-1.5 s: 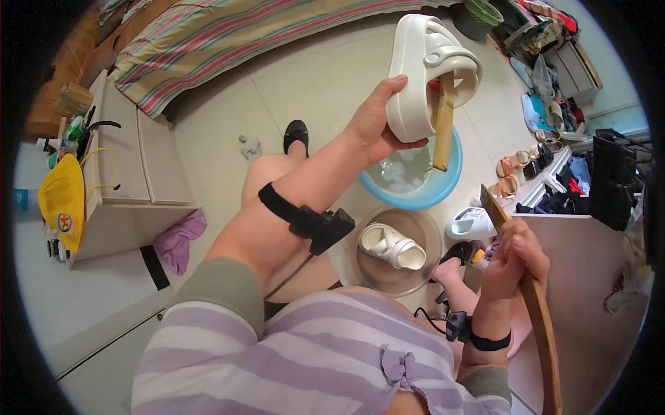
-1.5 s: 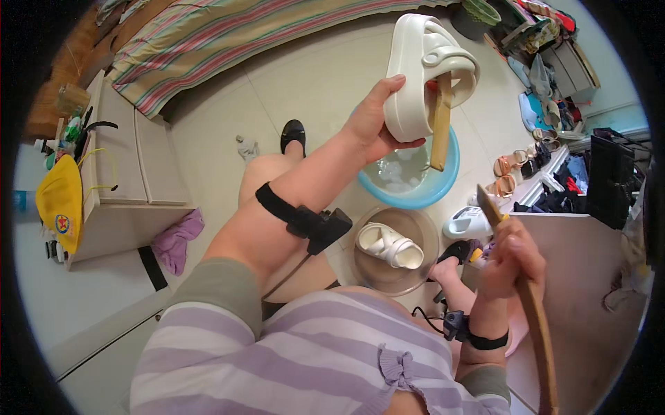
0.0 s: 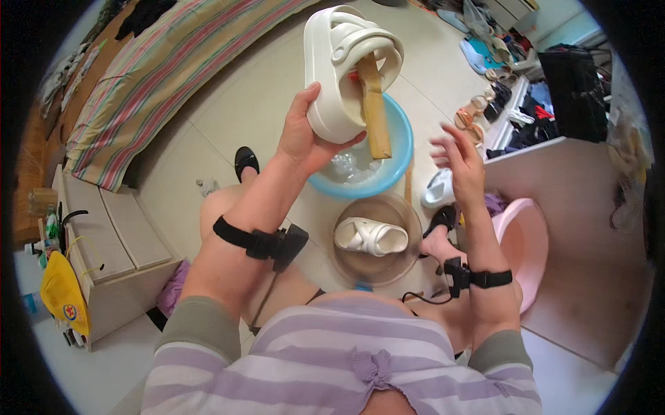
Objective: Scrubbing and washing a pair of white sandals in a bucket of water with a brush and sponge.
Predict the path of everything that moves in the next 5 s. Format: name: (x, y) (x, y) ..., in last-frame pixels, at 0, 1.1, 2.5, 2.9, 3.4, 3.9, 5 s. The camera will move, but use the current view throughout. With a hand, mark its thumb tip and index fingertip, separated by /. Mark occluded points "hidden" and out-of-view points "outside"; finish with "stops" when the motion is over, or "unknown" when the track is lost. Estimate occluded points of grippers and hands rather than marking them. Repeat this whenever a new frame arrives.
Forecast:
white platform sandal: (345, 71) (338, 85) (363, 103) (352, 104) (339, 99) (333, 96) (341, 97)
wooden brush with red and white bristles: (374, 102) (376, 120) (393, 142) (386, 139) (384, 126) (381, 142) (384, 129)
left hand: (307, 87)/(338, 84) (326, 96)/(337, 101) (349, 107)/(357, 113) (343, 106)/(350, 111) (335, 102)/(347, 110) (321, 95)/(338, 102) (335, 101)/(349, 106)
right hand: (440, 144)/(437, 130) (379, 149)/(382, 112) (395, 168)/(389, 129) (396, 172)/(384, 133) (398, 159)/(385, 119) (390, 180)/(386, 144) (389, 158)/(386, 124)

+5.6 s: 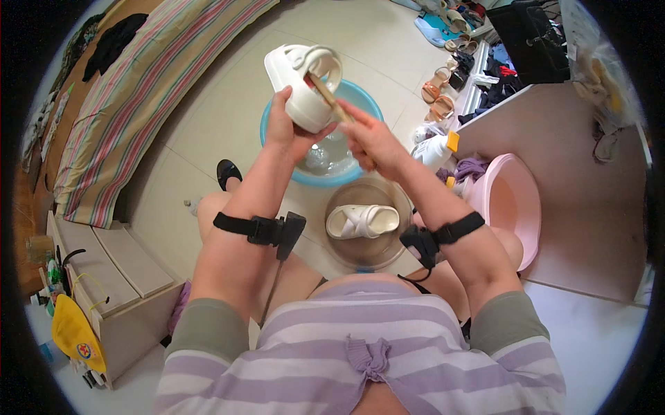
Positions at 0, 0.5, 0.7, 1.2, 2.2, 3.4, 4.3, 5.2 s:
white platform sandal: (303, 85) (307, 81) (311, 82) (307, 77) (320, 82) (300, 72) (294, 75) (300, 81)
wooden brush with red and white bristles: (338, 111) (344, 117) (345, 106) (347, 110) (346, 100) (342, 109) (325, 102) (350, 102)
left hand: (294, 88)/(316, 89) (291, 85)/(314, 87) (294, 84)/(319, 85) (278, 85)/(305, 82) (284, 89)/(312, 86) (280, 82)/(304, 81) (283, 84)/(304, 84) (292, 86)/(306, 89)
right hand: (345, 126)/(338, 106) (348, 137)/(342, 107) (346, 129)/(343, 101) (355, 137)/(352, 103) (340, 127)/(337, 97) (344, 131)/(340, 98) (327, 121)/(329, 98) (359, 131)/(353, 95)

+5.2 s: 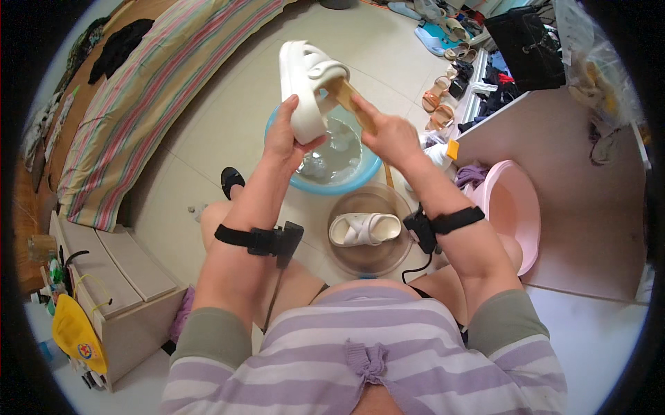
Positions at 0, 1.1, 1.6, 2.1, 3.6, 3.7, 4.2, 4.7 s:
white platform sandal: (310, 88) (338, 91) (319, 96) (297, 93) (302, 88) (309, 88) (307, 85) (307, 82)
wooden brush with red and white bristles: (359, 110) (370, 110) (349, 125) (329, 122) (326, 117) (352, 113) (329, 121) (326, 111)
left hand: (302, 92)/(315, 96) (309, 97)/(323, 102) (300, 98)/(311, 102) (290, 96)/(307, 99) (278, 95)/(305, 93) (282, 97)/(308, 97) (272, 100)/(300, 94) (303, 102)/(297, 101)
right hand: (367, 138)/(361, 103) (355, 128)/(360, 95) (347, 152)/(346, 116) (339, 148)/(336, 116) (342, 151)/(329, 109) (360, 145)/(345, 106) (347, 160)/(330, 117) (338, 148)/(326, 107)

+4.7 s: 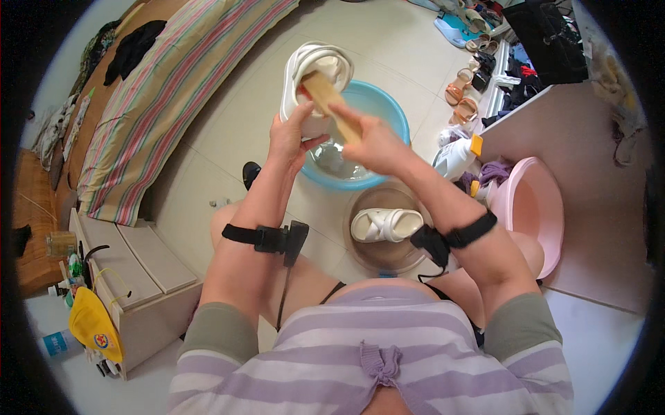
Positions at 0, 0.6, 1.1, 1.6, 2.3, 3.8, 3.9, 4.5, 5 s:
white platform sandal: (315, 83) (329, 88) (351, 104) (355, 98) (344, 113) (342, 119) (333, 119) (326, 123) (324, 138)
wooden brush with red and white bristles: (335, 111) (337, 128) (387, 94) (362, 113) (380, 107) (364, 105) (337, 109) (370, 107) (325, 112)
left hand: (311, 103)/(306, 101) (317, 123)/(297, 110) (330, 117)/(310, 105) (328, 121)/(311, 101) (328, 116)/(312, 99) (327, 117)/(310, 97) (322, 117)/(305, 98) (313, 118)/(295, 98) (316, 118)/(299, 101)
right hand: (348, 148)/(335, 107) (371, 160)/(354, 112) (378, 134)/(369, 93) (375, 149)/(365, 109) (379, 142)/(371, 105) (371, 145)/(360, 105) (361, 147)/(350, 105) (376, 142)/(366, 102) (359, 152)/(344, 109)

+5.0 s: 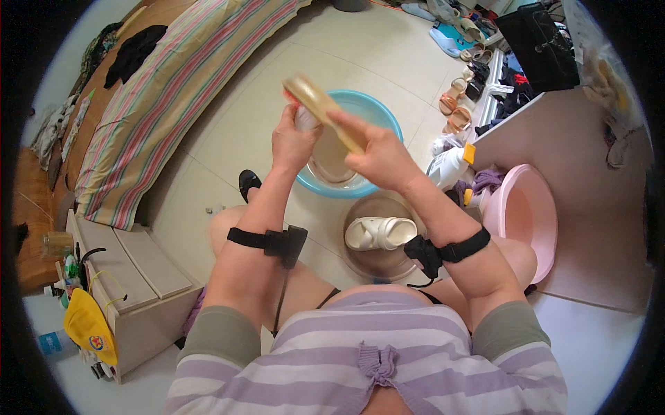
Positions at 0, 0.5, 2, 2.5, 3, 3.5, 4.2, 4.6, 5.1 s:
white platform sandal: (326, 143) (335, 144) (331, 135) (333, 119) (325, 135) (323, 149) (345, 143) stops
wooden brush with red and white bristles: (329, 117) (382, 130) (390, 133) (394, 117) (363, 99) (416, 134) (431, 170) (385, 220) (377, 219)
left hand: (320, 123)/(303, 105) (323, 127)/(312, 107) (321, 124)/(313, 100) (319, 112)/(300, 93) (320, 121)/(301, 101) (298, 144)/(289, 147) (318, 161)/(309, 167) (306, 143)/(300, 150) (309, 144)/(311, 148)
right hand: (362, 158)/(348, 115) (388, 161)/(378, 127) (395, 160)/(387, 123) (396, 149)/(394, 110) (383, 153)/(378, 108) (414, 164)/(419, 144) (427, 201)/(429, 191) (395, 245)/(394, 234) (382, 246)/(386, 237)

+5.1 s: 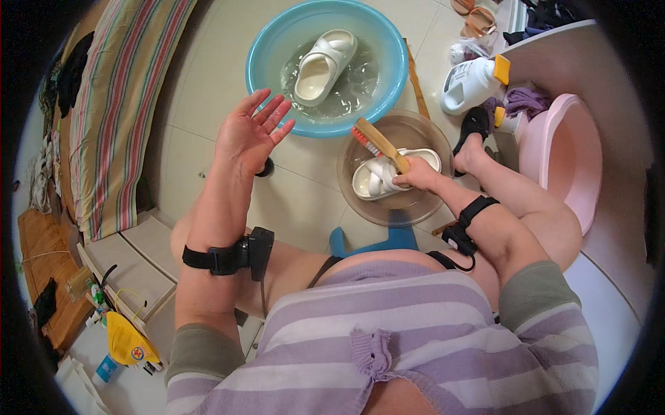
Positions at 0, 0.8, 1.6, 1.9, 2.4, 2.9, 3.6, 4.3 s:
white platform sandal: (391, 175) (412, 165) (451, 153) (457, 136) (461, 135) (351, 63) (414, 102) (428, 102)
wooden brush with red and white bristles: (386, 147) (444, 121) (488, 75) (490, 45) (499, 185) (512, 66) (545, 43) (475, 19)
left hand: (261, 93)/(270, 92) (309, 92)/(316, 89) (379, 196)/(377, 115) (377, 190)/(369, 109) (399, 206)/(385, 92) (312, 130)/(357, 91) (343, 118)/(394, 124) (343, 98)/(346, 93)
right hand: (395, 181)/(399, 168) (450, 157)/(453, 161) (490, 160)/(485, 161) (494, 146)/(489, 145) (494, 143)/(486, 145) (508, 97)/(476, 87) (500, 59)/(490, 41) (457, 69)/(465, 67)

